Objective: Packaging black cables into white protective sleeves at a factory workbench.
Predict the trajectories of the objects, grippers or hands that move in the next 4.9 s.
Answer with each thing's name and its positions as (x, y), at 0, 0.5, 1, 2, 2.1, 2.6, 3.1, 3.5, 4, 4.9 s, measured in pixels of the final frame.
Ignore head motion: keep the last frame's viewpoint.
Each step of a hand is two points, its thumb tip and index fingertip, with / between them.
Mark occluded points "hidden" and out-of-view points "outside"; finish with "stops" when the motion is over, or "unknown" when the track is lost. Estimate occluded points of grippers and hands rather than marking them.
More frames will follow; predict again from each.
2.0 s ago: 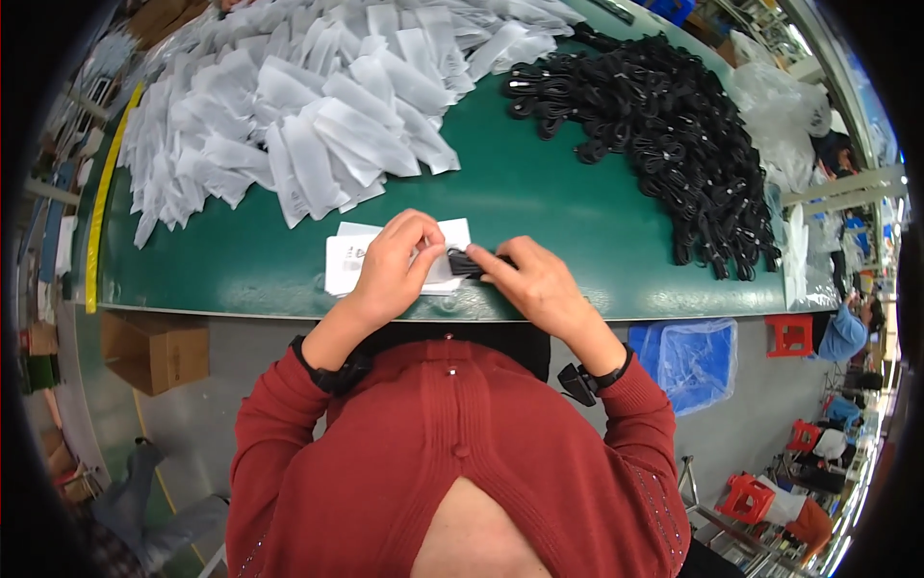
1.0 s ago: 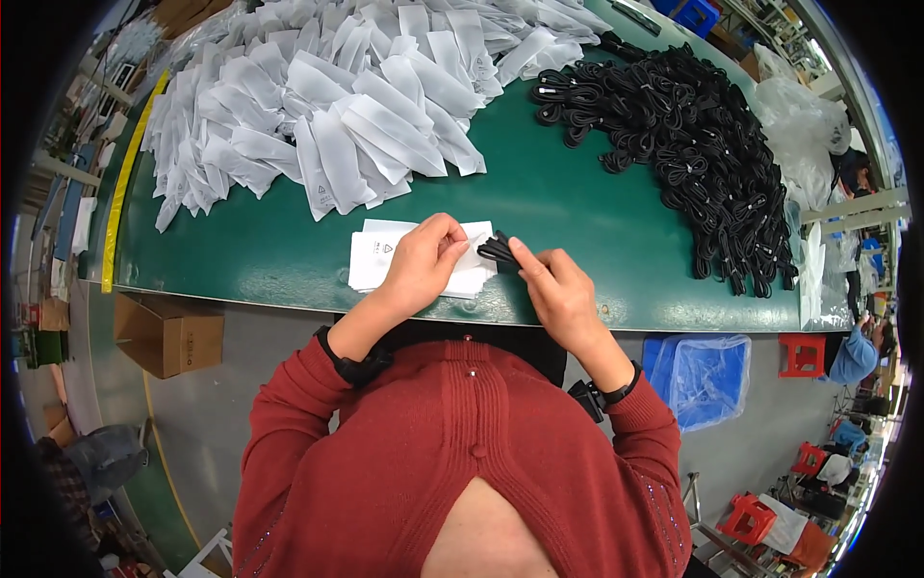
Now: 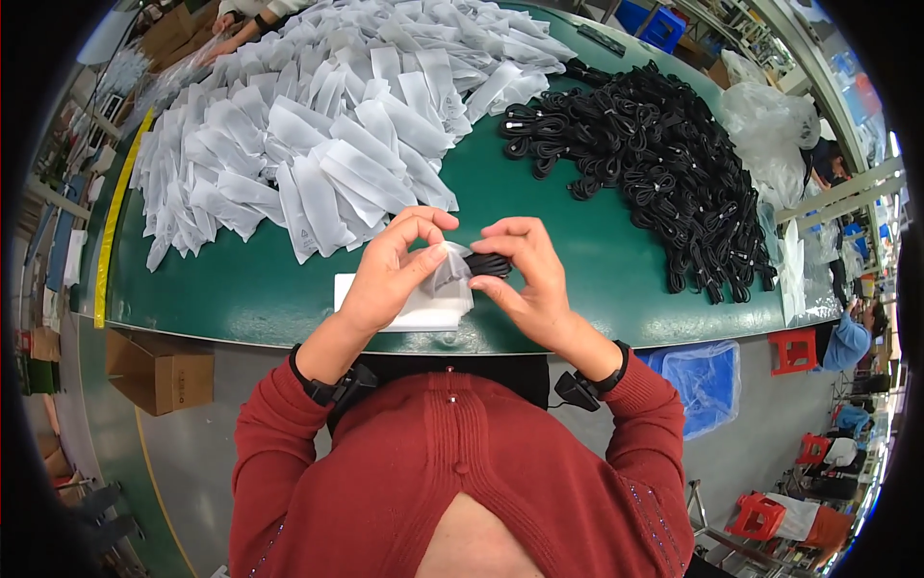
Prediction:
coiled black cable: (482, 264) (435, 233) (432, 229) hidden hidden hidden hidden hidden hidden hidden
white protective sleeve: (433, 275) (424, 250) (431, 241) hidden hidden hidden hidden hidden hidden hidden
coiled black cable: hidden hidden hidden (585, 213) (572, 224) (483, 304) (474, 304) (435, 279) hidden hidden
white protective sleeve: hidden hidden (396, 299) (396, 299) (396, 299) (396, 301) (392, 300) (420, 283) (288, 221) (288, 221)
coiled black cable: hidden hidden hidden (523, 229) (523, 229) (523, 229) (523, 229) (523, 229) (560, 240) (482, 308)
left hand: (445, 253)/(440, 257) (426, 202)/(439, 204) (400, 187)/(425, 182) (445, 317)/(443, 271) (446, 316)/(444, 292) (439, 301)/(433, 294) (441, 297)/(436, 292) (416, 263)/(410, 259) (417, 285)/(414, 264) (451, 314)/(449, 309)
right hand: (471, 279)/(490, 237) (449, 251)/(449, 212) (463, 208)/(454, 195) (569, 229)/(581, 202) (560, 239)/(573, 210) (500, 313)/(486, 291) (475, 318)/(466, 292) (467, 300)/(460, 271) (550, 244)/(558, 229) (488, 314)/(485, 302)

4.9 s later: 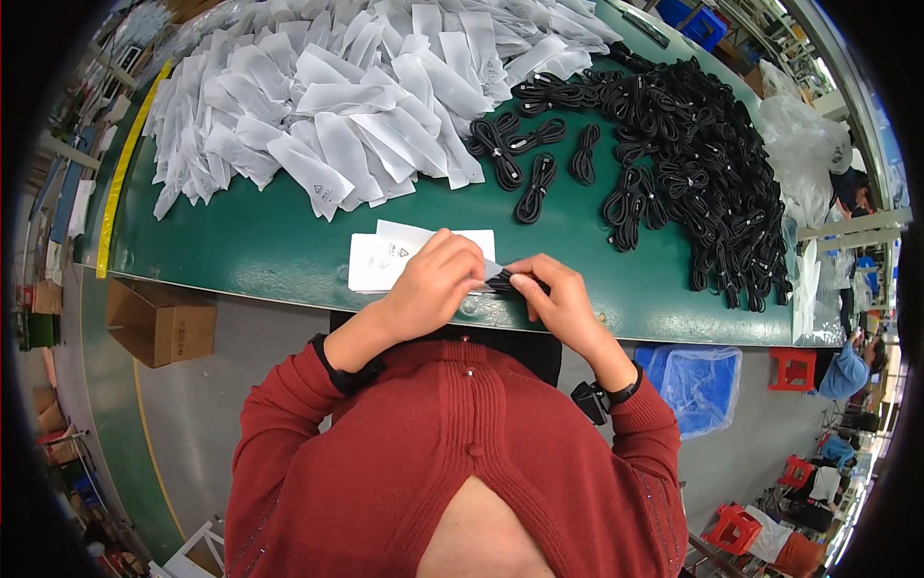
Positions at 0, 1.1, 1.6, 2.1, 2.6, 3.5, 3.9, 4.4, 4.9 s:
coiled black cable: (505, 280) (375, 137) (353, 131) hidden hidden hidden hidden hidden hidden
white protective sleeve: (430, 251) (368, 164) (358, 158) (442, 199) hidden hidden hidden hidden hidden
coiled black cable: (536, 188) (550, 199) (556, 206) (450, 173) (507, 179) (335, 131) (413, 158) (549, 222) (511, 269)
pile of filled white sleeves: (346, 90) (346, 90) (346, 90) (346, 90) (338, 69) (315, 40) (331, 49) (340, 69) (340, 69)
left hand: (474, 283)/(473, 277) (350, 121)/(350, 125) (336, 112)/(349, 114) (434, 127)/(453, 131) (383, 213)/(405, 159) (315, 158)/(338, 119) (295, 146)/(321, 108) (448, 264)/(454, 243) (466, 269)/(461, 260)
right hand: (511, 287)/(509, 274) (549, 224)/(555, 204) (545, 224)/(557, 214) (457, 179)/(462, 160) (495, 194)/(506, 171) (344, 153)/(351, 125) (421, 182)/(426, 155) (552, 242)/(558, 207) (525, 288)/(518, 250)

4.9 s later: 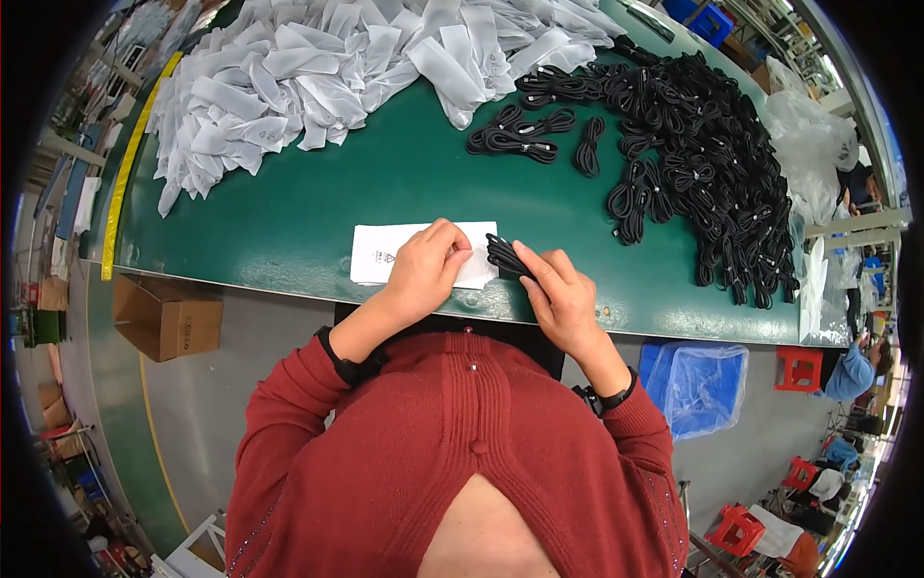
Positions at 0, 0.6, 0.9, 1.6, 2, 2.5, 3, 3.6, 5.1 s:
coiled black cable: (513, 260) (519, 268) (511, 277) (507, 263) (490, 267) (508, 238) (487, 219) (486, 234) (530, 251)
white protective sleeve: (422, 254) (421, 254) (422, 237) (420, 242) (434, 249) (448, 246) (464, 257) (462, 285) (419, 217)
left hand: (468, 262)/(462, 252) (468, 256)/(464, 252) (471, 263)/(468, 259) (468, 255)/(466, 250) (472, 241)/(465, 236) (478, 233)/(468, 229) (471, 200)/(493, 199) (481, 217)/(505, 216) (458, 235)/(455, 229)
right hand: (527, 280)/(520, 241) (522, 281)/(523, 255) (519, 288)/(514, 278) (508, 282)/(503, 250) (511, 272)/(505, 253) (496, 255)/(514, 227) (492, 247)/(495, 236) (495, 230)/(504, 204) (540, 268)/(532, 265)

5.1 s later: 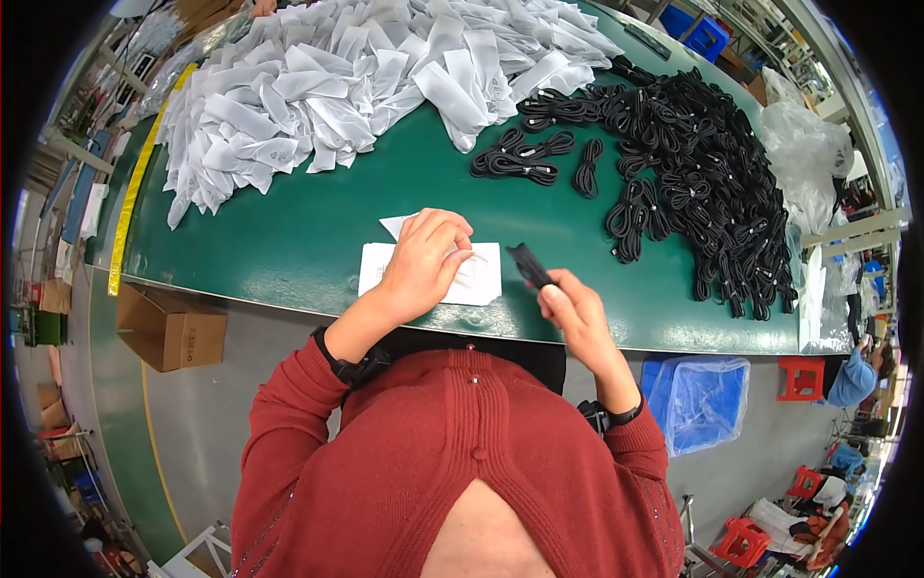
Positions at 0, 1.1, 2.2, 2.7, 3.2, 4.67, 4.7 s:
coiled black cable: (533, 272) (512, 311) hidden hidden hidden hidden hidden
white protective sleeve: (426, 238) (446, 253) (403, 116) stops
coiled black cable: hidden hidden hidden (575, 239) (512, 286) (413, 193) (412, 195)
white protective sleeve: (430, 276) (430, 276) (430, 276) (430, 276) (429, 276) (413, 205) (418, 202)
coiled black cable: hidden hidden (571, 170) (579, 189) stops
left hand: (463, 256)/(460, 251) (485, 279)/(481, 275) (431, 230)/(433, 210) (476, 280)/(470, 272) (470, 273)/(468, 268) (409, 148)/(425, 153) (414, 148)/(429, 153)
right hand: (542, 288)/(535, 284) (504, 320)/(508, 318) (534, 211)/(519, 178) (565, 239)/(563, 219) (520, 304)/(517, 270) (447, 560)/(434, 561) (427, 573)/outside

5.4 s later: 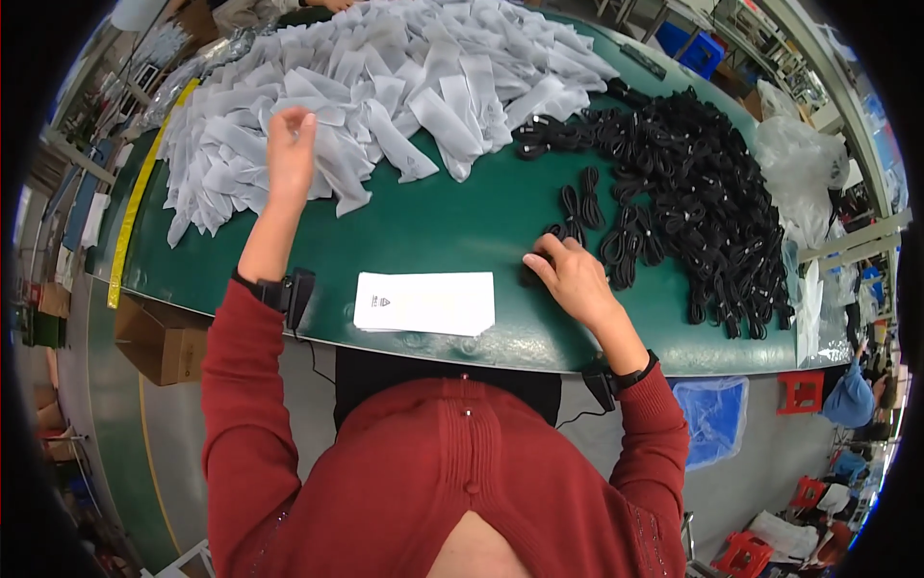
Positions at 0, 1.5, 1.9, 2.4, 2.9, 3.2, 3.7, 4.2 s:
coiled black cable: (543, 253) (484, 290) hidden hidden hidden hidden hidden hidden
white protective sleeve: (424, 303) (442, 299) (376, 181) stops
coiled black cable: (572, 214) (572, 214) (569, 231) (545, 267) (519, 319) (506, 330) (498, 315) hidden
white protective sleeve: hidden hidden (424, 302) (424, 302) (425, 303) (427, 295) (430, 304) (377, 144)
coiled black cable: (591, 198) (591, 198) (594, 213) (580, 242) stops
left hand: (309, 112)/(301, 111) (471, 283)/(464, 276) (416, 232)/(408, 206) (468, 317)/(466, 307) (460, 305)/(455, 302) (467, 315)/(463, 311) (471, 308)/(467, 302) (365, 164)/(361, 149)
right hand: (538, 265)/(538, 247) (510, 310)/(512, 273) (580, 261)/(590, 232) (575, 283)/(567, 271) (554, 332)/(543, 319) (537, 335)/(526, 320) (503, 326)/(494, 299) (569, 264)/(579, 239)

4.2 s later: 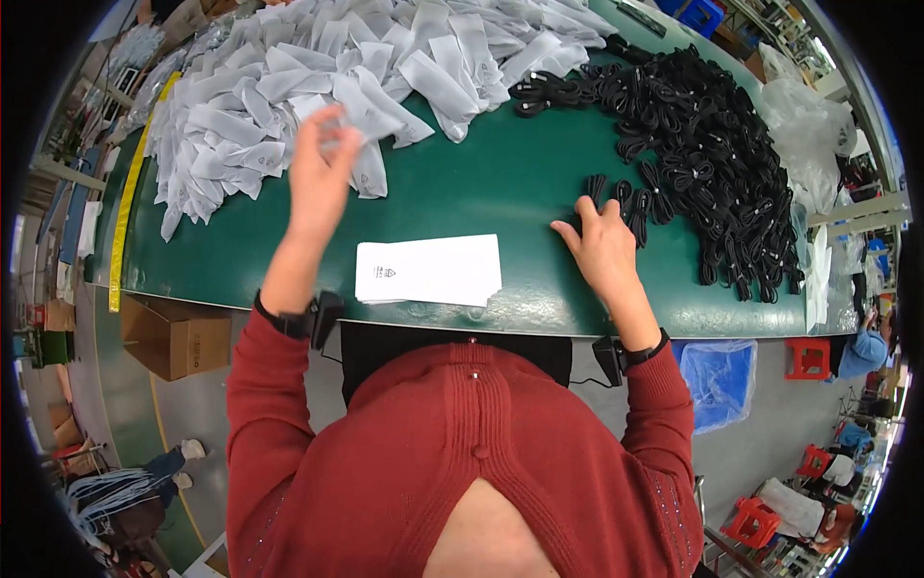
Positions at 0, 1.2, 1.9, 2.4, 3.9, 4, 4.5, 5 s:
white protective sleeve: (361, 110) (387, 119) (387, 119) (387, 119) (387, 119) (387, 119) hidden hidden
coiled black cable: (588, 202) (515, 278) (508, 282) (521, 299) hidden hidden hidden hidden
bunch of coiled black cables: (549, 92) (549, 92) (549, 92) (549, 92) (546, 94) (549, 94) (545, 162) (565, 194)
pile of filled white sleeves: (341, 87) (341, 87) (341, 87) (341, 87) (341, 87) (341, 87) (324, 62) (318, 56)
left hand: (350, 132)/(345, 117) (473, 277)/(466, 273) (467, 279)/(466, 276) (475, 286)/(474, 282) (319, 87)/(318, 89) (399, 157)/(388, 111) (381, 180)/(386, 142) (465, 301)/(468, 275)
right hand: (574, 222)/(583, 196) (547, 302)/(536, 279) (541, 307)/(526, 282) (526, 309)/(518, 289) (546, 111)/(554, 85) (541, 107)/(551, 78) (565, 180)/(554, 150) (568, 233)/(570, 215)

